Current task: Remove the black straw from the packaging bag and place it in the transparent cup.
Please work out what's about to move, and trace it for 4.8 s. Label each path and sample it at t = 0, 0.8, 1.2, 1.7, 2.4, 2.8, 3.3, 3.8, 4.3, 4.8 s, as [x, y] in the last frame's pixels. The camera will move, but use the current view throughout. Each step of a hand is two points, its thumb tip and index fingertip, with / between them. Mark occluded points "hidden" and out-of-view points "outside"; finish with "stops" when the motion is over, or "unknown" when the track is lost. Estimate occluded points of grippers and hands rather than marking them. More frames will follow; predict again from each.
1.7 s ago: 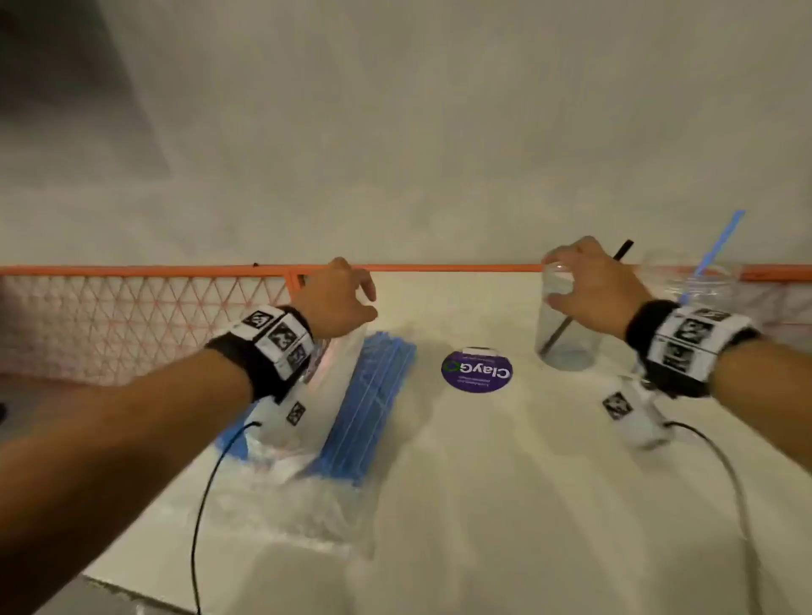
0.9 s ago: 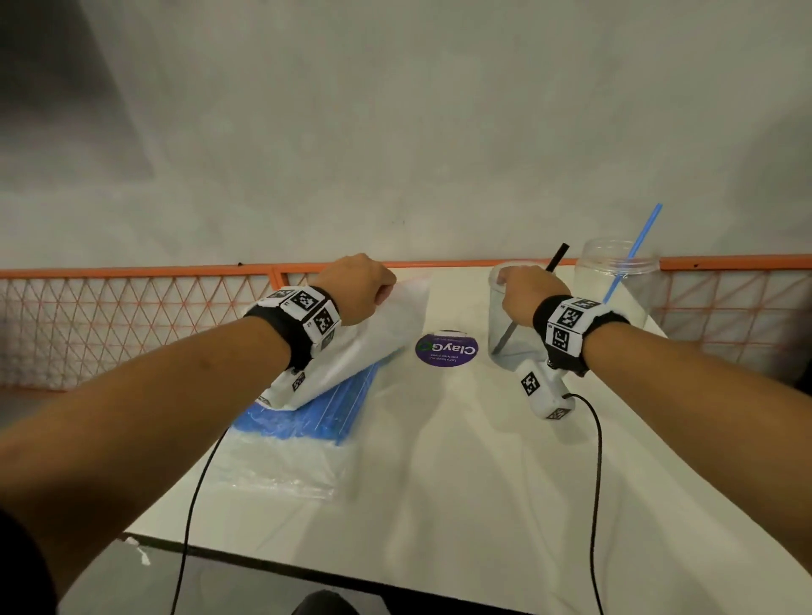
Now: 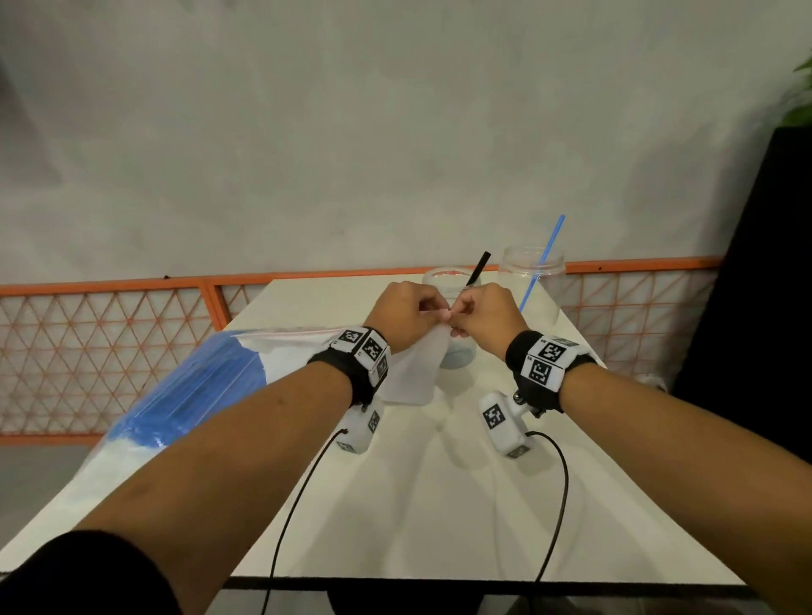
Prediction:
white zip packaging bag: [324, 358] [380, 353] [391, 366] [393, 368] [397, 381] [413, 383] [399, 376] [407, 382] [400, 382] [392, 379]
bunch of black straws: hidden hidden hidden hidden hidden [434, 351] [426, 327] [411, 293] [438, 331] [439, 351]
left hand: [445, 314]/[445, 314] [287, 308]/[299, 302] [398, 343]/[410, 309] [387, 325]/[392, 327] [439, 363]/[431, 347] [433, 364]/[426, 350] [429, 341]/[429, 336] [450, 250]/[445, 264] [469, 290]/[464, 297] [468, 321]/[468, 334]
right hand: [448, 319]/[455, 323] [479, 313]/[482, 318] [471, 313]/[474, 316] [470, 314]/[476, 315] [453, 352]/[431, 322] [458, 356]/[441, 326] [459, 351]/[436, 325] [433, 364]/[422, 345] [436, 365]/[432, 352] [452, 351]/[450, 356]

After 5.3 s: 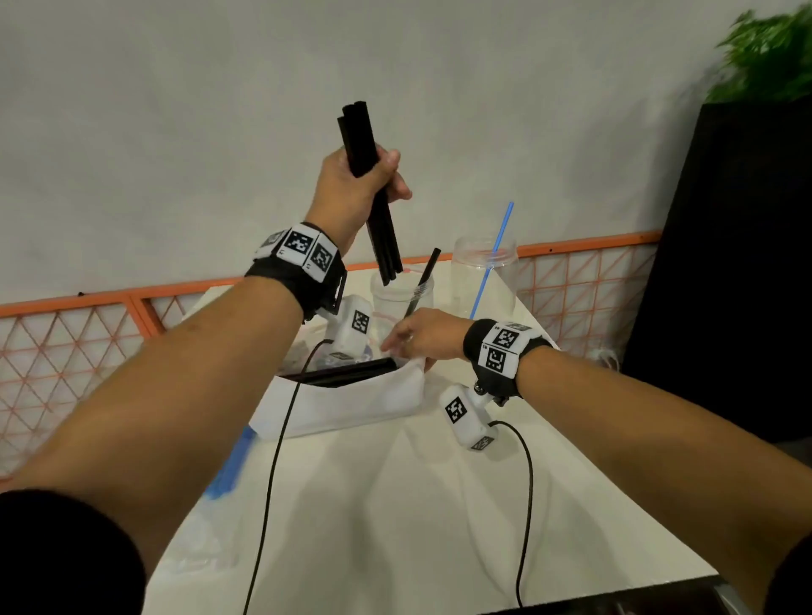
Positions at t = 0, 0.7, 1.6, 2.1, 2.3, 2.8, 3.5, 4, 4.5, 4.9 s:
white zip packaging bag: [343, 391] [352, 391] [345, 398] [338, 401] [344, 408] [337, 407] [335, 399] [336, 402] [353, 402] [344, 405]
bunch of black straws: [370, 194] [393, 286] [389, 285] [389, 285] [389, 285] hidden hidden hidden hidden hidden
bunch of black straws: hidden hidden [376, 365] [357, 324] [336, 320] [377, 384] [367, 330] [373, 195] [395, 280] [385, 290]
left hand: [394, 159]/[389, 167] [383, 250]/[379, 253] [375, 375]/[365, 372] [378, 346]/[364, 339] [384, 280]/[376, 287] [417, 337]/[415, 342] [403, 287]/[405, 294] [398, 163]/[395, 170] [406, 234]/[397, 229] [387, 250]/[383, 255]
right hand: [397, 351]/[384, 351] [403, 352]/[381, 346] [399, 353]/[381, 329] [402, 365]/[376, 345] [396, 380]/[377, 370] [397, 383]/[390, 378] [397, 381]/[384, 372] [396, 376]/[381, 369] [396, 377]/[378, 366] [394, 374]/[377, 359]

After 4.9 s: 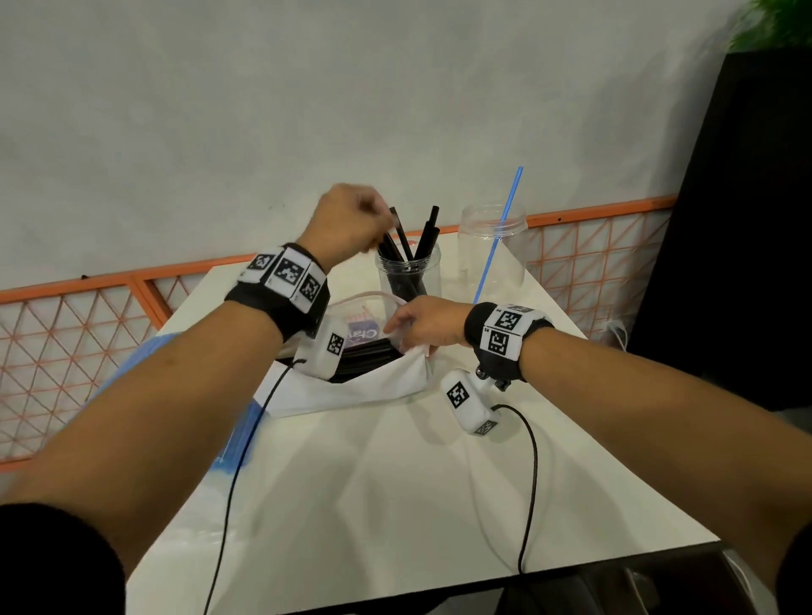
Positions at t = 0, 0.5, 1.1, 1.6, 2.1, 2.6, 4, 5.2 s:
bunch of black straws: hidden hidden [382, 329] [363, 266] [391, 357] [368, 161] hidden hidden
left hand: [392, 220]/[389, 225] [388, 358]/[386, 341] [379, 349]/[376, 344] [381, 206]/[395, 220] [417, 320]/[426, 332] [382, 130]/[400, 147] [374, 341]/[379, 338] [389, 275]/[366, 290]
right hand: [403, 349]/[384, 334] [402, 331]/[390, 302] [412, 331]/[394, 303] [399, 360]/[380, 357] [412, 342]/[408, 342] [408, 354]/[384, 343] [404, 352]/[384, 330] [405, 358]/[389, 332]

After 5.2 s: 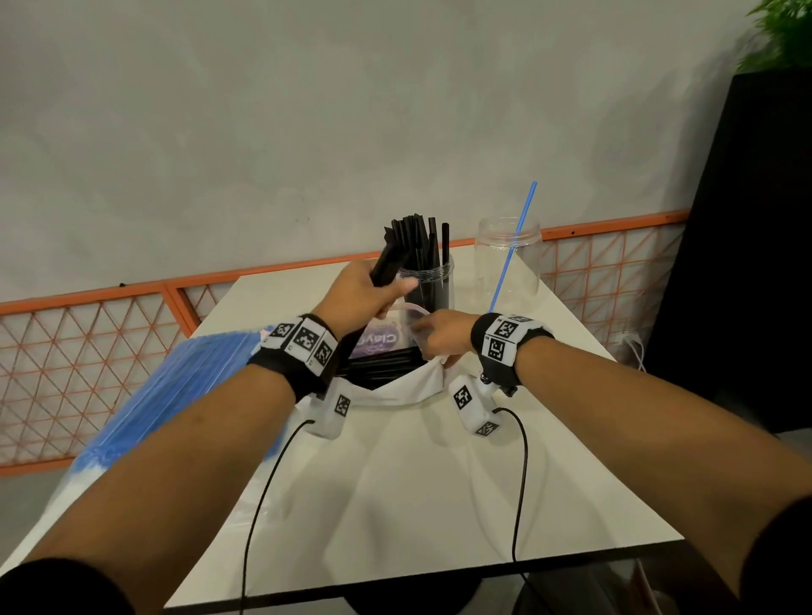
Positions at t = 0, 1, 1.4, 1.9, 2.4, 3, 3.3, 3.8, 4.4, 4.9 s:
white zip packaging bag: [370, 380] [394, 378] [377, 376] [381, 375] [386, 380] [379, 374] [376, 381] [376, 384] [377, 388] [369, 377]
bunch of black straws: [362, 308] [399, 256] [411, 209] [416, 256] hidden hidden hidden hidden hidden hidden
bunch of black straws: hidden hidden hidden hidden hidden [409, 336] [372, 313] [411, 326] [424, 349] [395, 167]
left hand: [412, 279]/[391, 292] [415, 199]/[416, 233] [433, 160]/[429, 188] [433, 201]/[429, 209] [414, 357]/[410, 349] [411, 348]/[415, 338] [420, 295]/[411, 307] [428, 270]/[433, 298] [457, 321]/[450, 339] [422, 134]/[419, 150]
right hand: [426, 357]/[410, 334] [426, 359]/[421, 353] [429, 359]/[415, 334] [429, 357]/[412, 330] [431, 345]/[407, 319] [433, 333]/[414, 315] [422, 368]/[401, 347] [427, 376]/[425, 373] [451, 360]/[443, 345] [438, 375]/[410, 351]

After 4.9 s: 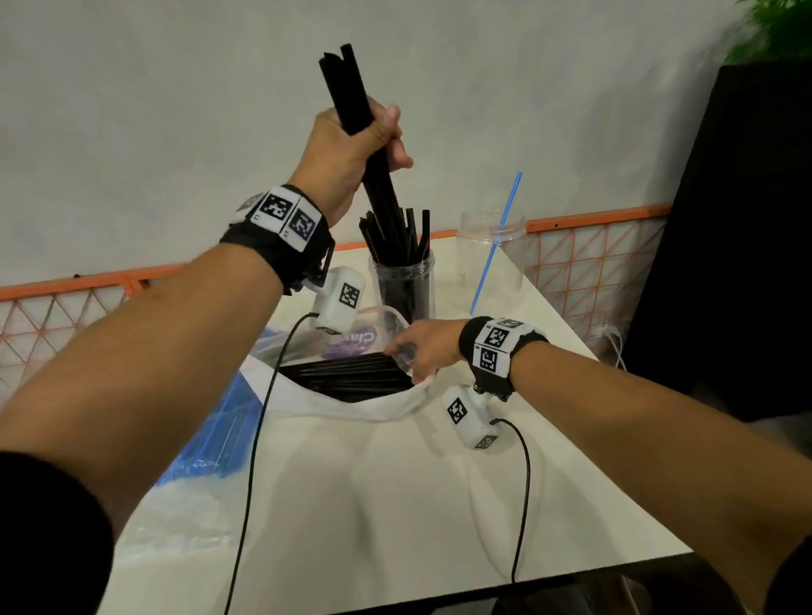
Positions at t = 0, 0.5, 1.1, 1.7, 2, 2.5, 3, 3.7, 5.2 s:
white zip packaging bag: [343, 383] [351, 381] [360, 386] [366, 386] [358, 387] [354, 384] [351, 388] [356, 381] [357, 379]
bunch of black straws: [368, 155] [402, 250] hidden hidden hidden hidden hidden hidden hidden
bunch of black straws: hidden hidden hidden hidden [389, 340] [342, 288] [382, 344] [391, 213] hidden
left hand: [397, 117]/[395, 135] [422, 191]/[416, 187] [390, 349]/[387, 347] [392, 358]/[388, 344] [396, 355]/[394, 348] [380, 224]/[355, 269] [422, 295]/[395, 329] [422, 164]/[402, 181] [374, 351]/[379, 349]
right hand: [416, 380]/[387, 354] [416, 381]/[386, 354] [413, 364]/[392, 326] [413, 359]/[393, 309] [417, 356]/[395, 313] [401, 382]/[381, 359] [406, 379]/[409, 373] [412, 380]/[386, 354] [410, 343]/[391, 317]

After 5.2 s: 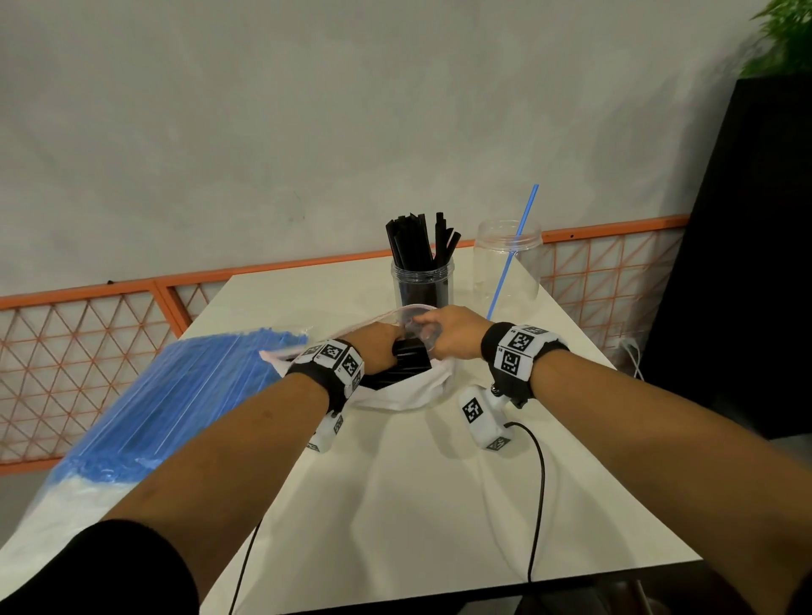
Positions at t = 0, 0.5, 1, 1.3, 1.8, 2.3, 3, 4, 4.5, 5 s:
white zip packaging bag: [378, 382] [370, 386] [372, 389] [375, 398] [368, 386] [380, 385] [381, 390] [372, 384] [370, 385] [373, 392]
bunch of black straws: [406, 347] [386, 321] [405, 327] [412, 363] [389, 179] [422, 233] hidden hidden hidden hidden
bunch of black straws: hidden hidden hidden hidden hidden hidden hidden [403, 353] [384, 319] [407, 340]
left hand: [394, 355]/[398, 353] [410, 331]/[386, 340] [432, 279]/[421, 305] [439, 327]/[421, 348] [414, 131]/[401, 163] [439, 188]/[419, 166] [405, 358]/[404, 361] [387, 356]/[390, 358] [410, 328]/[395, 338] [442, 309]/[434, 327]
right hand: [429, 348]/[411, 323] [428, 375]/[410, 348] [422, 387]/[413, 361] [425, 384]/[429, 382] [430, 383]/[411, 348] [430, 385]/[410, 347] [426, 374]/[413, 349] [439, 352]/[417, 350] [430, 366]/[415, 362] [427, 373]/[422, 377]

